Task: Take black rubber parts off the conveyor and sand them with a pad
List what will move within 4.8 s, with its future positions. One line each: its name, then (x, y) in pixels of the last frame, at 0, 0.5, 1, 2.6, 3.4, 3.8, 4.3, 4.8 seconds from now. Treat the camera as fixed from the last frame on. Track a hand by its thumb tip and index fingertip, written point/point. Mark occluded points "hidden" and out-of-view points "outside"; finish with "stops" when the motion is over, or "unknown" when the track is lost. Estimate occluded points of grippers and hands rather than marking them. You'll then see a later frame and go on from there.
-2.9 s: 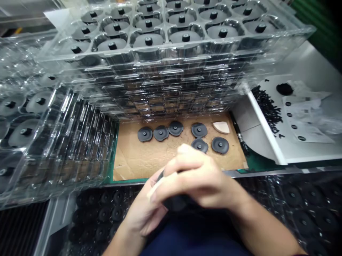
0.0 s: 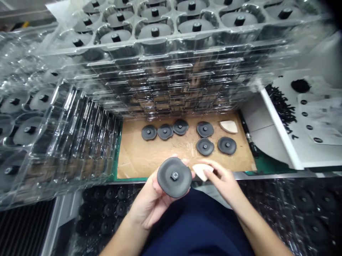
black rubber disc with center stud: (174, 177) (179, 186) hidden (171, 188) (171, 196) (172, 196) (161, 182) (165, 185)
cream triangular sanding pad: (203, 171) hidden hidden (161, 170) (181, 185) (191, 188) (203, 192) (169, 175)
left hand: (160, 183)/(176, 158) (169, 188)/(181, 169) unknown
right hand: (204, 168)/(198, 163) (188, 176)/(169, 181) (181, 184)/(162, 191) (179, 171)/(159, 177) (184, 182)/(162, 188) (181, 184)/(158, 188) (204, 186)/(193, 181) (177, 181)/(161, 176)

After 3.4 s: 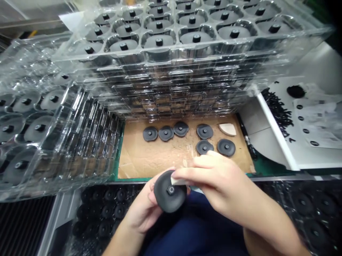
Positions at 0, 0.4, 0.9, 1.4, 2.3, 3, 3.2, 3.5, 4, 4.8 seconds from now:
black rubber disc with center stud: (170, 191) (171, 191) (161, 176) (165, 181) (161, 173) (170, 186) (170, 188) (163, 180) (167, 175) (172, 190)
cream triangular sanding pad: (181, 180) (190, 183) (201, 187) (169, 170) (167, 193) (162, 163) (162, 168) (162, 176) (161, 190) (177, 170)
left hand: (164, 190)/(180, 169) (163, 192)/(181, 165) (154, 187)/(166, 159) (155, 190)/(167, 161) (170, 187)/(162, 157) (168, 189)/(175, 169) (169, 184)/(177, 166) (160, 186)/(166, 160) (167, 182)/(168, 160) (172, 190)/(184, 167)
right hand: (183, 177)/(162, 182) (181, 177)/(159, 182) (202, 182)/(192, 177) (176, 176)/(162, 171) (165, 191)/(151, 186) (168, 171)/(151, 172) (170, 170)/(153, 170) (182, 165)/(176, 163) (168, 189)/(154, 185) (170, 181)/(153, 190)

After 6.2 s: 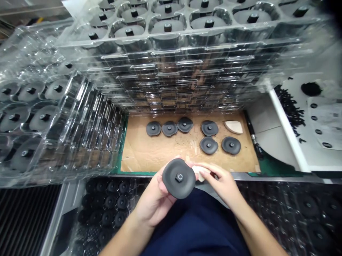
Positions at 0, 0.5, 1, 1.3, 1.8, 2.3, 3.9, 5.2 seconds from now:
black rubber disc with center stud: (179, 178) (183, 180) (188, 182) (176, 167) (165, 163) (165, 163) (200, 173) (169, 182)
cream triangular sanding pad: (200, 173) (201, 179) (203, 188) (204, 195) (174, 182) (172, 149) (193, 159) hidden
right hand: (201, 169)/(196, 165) (195, 176)/(177, 185) (196, 175)/(179, 179) (203, 188)/(194, 187) (170, 175)/(157, 171) (185, 162)/(169, 159) (214, 154)/(194, 154) (169, 168)/(152, 173)

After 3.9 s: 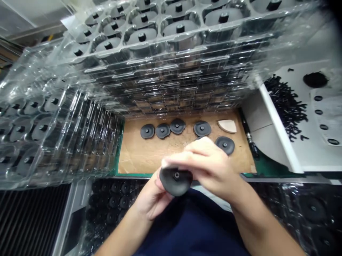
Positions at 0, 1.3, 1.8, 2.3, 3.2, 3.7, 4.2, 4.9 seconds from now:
black rubber disc with center stud: (176, 176) (148, 185) (141, 166) (142, 165) (142, 181) (145, 188) (139, 178) (132, 168)
cream triangular sanding pad: (168, 164) hidden (171, 155) (127, 179) (180, 175) (173, 172) (150, 165) (116, 182)
left hand: (164, 183)/(179, 164) (141, 185)/(157, 165) (132, 174)/(144, 151) (138, 178)/(145, 157) (140, 190)/(149, 161) (139, 201)/(154, 167) unknown
right hand: (188, 158)/(170, 158) (142, 172)/(129, 177) (168, 157)/(164, 150) (136, 178)/(126, 171) (178, 175)/(174, 166) (173, 181)/(161, 171) (159, 169)/(144, 172) (120, 185)/(110, 176)

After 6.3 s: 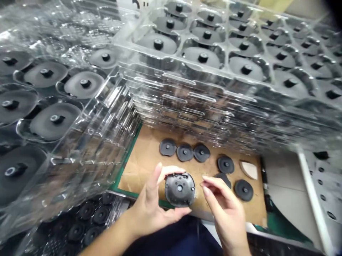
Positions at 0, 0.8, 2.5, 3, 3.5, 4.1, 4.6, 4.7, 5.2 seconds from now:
black rubber disc with center stud: (180, 189) outside hidden hidden hidden hidden hidden hidden hidden
black rubber disc with center stud: hidden outside outside outside outside outside (248, 247) (256, 248) (260, 244)
left hand: (184, 208)/(159, 165) outside/(214, 213) outside unknown
right hand: (204, 188)/(200, 182) outside outside outside outside outside/(248, 224) outside outside outside

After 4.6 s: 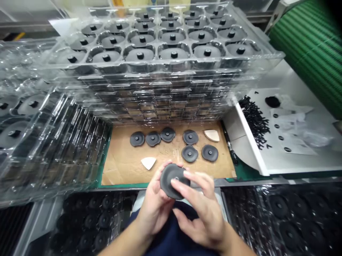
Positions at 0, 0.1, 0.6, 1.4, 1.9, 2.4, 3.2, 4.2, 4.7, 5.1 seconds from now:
cream triangular sanding pad: (149, 163) (149, 163) (149, 163) (149, 163) (149, 163) (149, 163) (149, 163) (154, 163) (154, 172) (141, 163)
black rubber disc with center stud: (175, 181) (176, 178) (176, 174) (150, 175) (144, 175) (143, 174) (147, 174) (113, 172) (105, 171) (113, 170)
left hand: (166, 190)/(171, 164) (168, 189)/(171, 162) (170, 187)/(169, 158) (141, 191)/(138, 160) (133, 190)/(129, 163) (132, 189)/(129, 163) (138, 190)/(135, 163) (101, 183)/(107, 162) (95, 179)/(103, 163) (109, 178)/(107, 162)
right hand: (182, 206)/(179, 187) (198, 210)/(190, 202) (206, 196)/(203, 191) (162, 179)/(157, 199) (148, 180)/(150, 199) (151, 176)/(148, 198) (153, 178)/(151, 200) (148, 167)/(149, 160) (148, 175)/(146, 170) (131, 173)/(123, 162)

